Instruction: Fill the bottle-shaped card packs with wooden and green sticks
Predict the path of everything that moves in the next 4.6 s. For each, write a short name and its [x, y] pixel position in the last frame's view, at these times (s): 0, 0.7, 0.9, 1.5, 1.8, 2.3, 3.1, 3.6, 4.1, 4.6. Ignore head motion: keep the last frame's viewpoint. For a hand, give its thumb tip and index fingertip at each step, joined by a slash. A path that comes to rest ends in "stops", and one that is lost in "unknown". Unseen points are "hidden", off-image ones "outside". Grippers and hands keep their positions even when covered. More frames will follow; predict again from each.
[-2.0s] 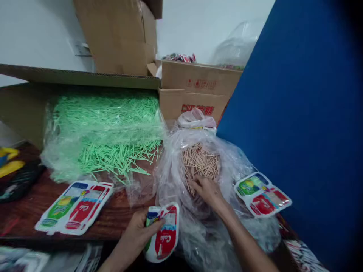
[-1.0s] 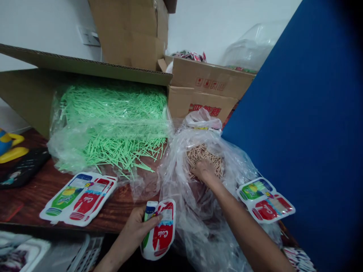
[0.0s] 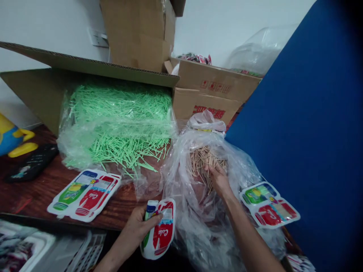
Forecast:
bottle-shaped cola card pack: [159, 228] [161, 229] [159, 229] [159, 228] [165, 229] [171, 229] [173, 242] [168, 231] [165, 222] [167, 216]
bunch of wooden sticks: hidden hidden hidden [200, 176] [199, 177] [203, 184] [193, 195] [184, 203] [172, 210] [174, 206]
left hand: [163, 215]/[161, 221] [165, 216]/[162, 222] [164, 216]/[160, 222] [163, 215]/[161, 222] [168, 216]/[166, 223] [174, 219]/[171, 226] [176, 229]/[175, 232] [174, 221]/[176, 211] [169, 211]/[170, 206] [169, 214]/[166, 200]
right hand: [209, 165]/[204, 165] [204, 166]/[202, 168] [199, 170]/[198, 169] [200, 173]/[197, 173] [199, 176]/[195, 177] [200, 184]/[194, 184] [192, 191]/[190, 189] [182, 202]/[177, 201] [179, 207]/[173, 191] [171, 216]/[171, 204]

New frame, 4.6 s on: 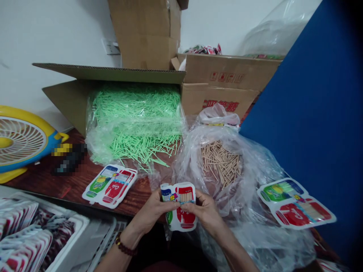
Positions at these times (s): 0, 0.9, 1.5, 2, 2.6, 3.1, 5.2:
bottle-shaped cola card pack: [179, 206] [179, 206] [177, 204] [175, 205] [179, 214] [177, 213] [244, 188]
bunch of wooden sticks: [185, 197] [185, 196] [182, 194] [180, 195] [185, 206] [185, 205] hidden
left hand: [181, 204]/[178, 192] [184, 202]/[184, 199] [182, 196]/[180, 194] [180, 198]/[177, 197] [186, 209]/[188, 209] [188, 206]/[189, 204] [103, 181]/[100, 176]
right hand: [182, 206]/[182, 196] [186, 203]/[188, 203] [199, 185]/[198, 188] [214, 172]/[213, 173] [192, 175]/[194, 165] [193, 191]/[186, 196] [190, 170]/[187, 166]

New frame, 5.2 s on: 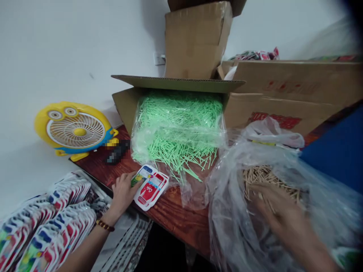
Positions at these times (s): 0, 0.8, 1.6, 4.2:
bottle-shaped cola card pack: [149, 186] [141, 181] [142, 186] hidden
left hand: [141, 179]/[138, 173] [137, 175]/[138, 173] [142, 185]/[144, 183] unknown
right hand: [237, 196]/[232, 189] [178, 154]/[178, 155] [173, 164]/[176, 162] [198, 183]/[198, 182]

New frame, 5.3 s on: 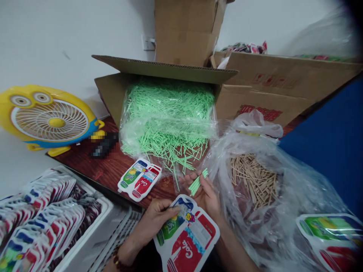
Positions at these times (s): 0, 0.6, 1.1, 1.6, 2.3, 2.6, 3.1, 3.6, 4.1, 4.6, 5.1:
bottle-shaped cola card pack: [187, 233] [188, 232] [188, 217] [187, 211] [182, 213] [181, 216] [188, 223] [188, 218] [192, 212] [205, 224] [218, 230]
bunch of green sticks: [198, 182] [192, 194] [182, 203] [183, 200] [176, 200] [174, 199] [180, 203] [181, 203] [183, 200] hidden hidden
single green stick: hidden hidden hidden hidden hidden [191, 171] [187, 181] hidden hidden hidden hidden
left hand: [181, 208]/[178, 220] [182, 206]/[183, 210] [181, 198]/[183, 203] [188, 203]/[187, 201] [177, 200]/[179, 202] [175, 199]/[178, 202] [180, 203]/[185, 205] [182, 203]/[186, 202] [193, 205]/[192, 198] [211, 215]/[207, 216] [226, 221]/[219, 227]
right hand: [201, 175]/[200, 174] [195, 191]/[192, 183] [194, 202]/[186, 187] [194, 198]/[188, 191] [189, 177]/[188, 180] [192, 173]/[187, 165] [191, 173]/[191, 169] [191, 190]/[182, 193] [203, 197]/[203, 202] [212, 204]/[214, 209] [250, 182]/[245, 185]

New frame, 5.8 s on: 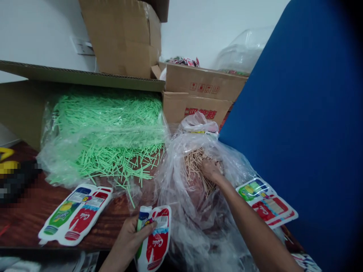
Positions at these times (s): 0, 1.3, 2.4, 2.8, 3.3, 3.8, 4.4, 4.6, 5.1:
bottle-shaped cola card pack: [153, 236] [154, 241] [155, 242] [158, 247] [156, 258] [150, 248] [155, 252] [154, 254] [155, 247]
bunch of wooden sticks: hidden [198, 182] [196, 187] [200, 189] [178, 201] [170, 208] [181, 201] [174, 206] [169, 216]
left hand: [158, 223]/[154, 232] [160, 225]/[156, 233] [161, 226]/[158, 232] [164, 231]/[162, 239] [160, 239]/[162, 241] [159, 231]/[159, 233] [161, 238]/[162, 238] [161, 240]/[164, 233] [162, 235]/[165, 228]
right hand: [200, 166]/[201, 165] [196, 182]/[195, 185] [194, 185]/[192, 186] [198, 187]/[194, 187] [177, 196]/[175, 194] [166, 213]/[160, 215] [181, 197]/[179, 195] [173, 200]/[172, 199] [167, 212]/[164, 204]

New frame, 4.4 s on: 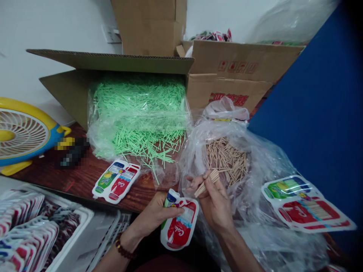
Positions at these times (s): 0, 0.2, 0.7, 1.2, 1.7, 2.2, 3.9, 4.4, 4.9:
bottle-shaped cola card pack: [180, 221] [180, 222] [180, 217] [181, 213] [183, 204] [187, 200] [180, 198] [183, 203] [183, 202]
bunch of wooden sticks: [206, 183] [199, 186] [193, 194] [186, 204] [191, 200] [195, 194] [187, 194] [190, 200] [190, 198]
single wooden stick: hidden hidden hidden hidden hidden hidden [218, 162] [201, 177] [202, 177]
left hand: [185, 211]/[186, 211] [186, 213]/[188, 208] [186, 209]/[188, 204] [184, 202]/[186, 200] [183, 201]/[179, 191] [187, 196]/[186, 189] [185, 192]/[179, 197] [188, 198]/[181, 206] [188, 196]/[182, 201]
right hand: [207, 179]/[204, 177] [198, 181]/[197, 180] [192, 190]/[188, 183] [194, 199]/[189, 185] [188, 204]/[187, 196] [195, 198]/[192, 195] [220, 159]/[218, 159] [211, 165]/[211, 163] [210, 167]/[211, 164]

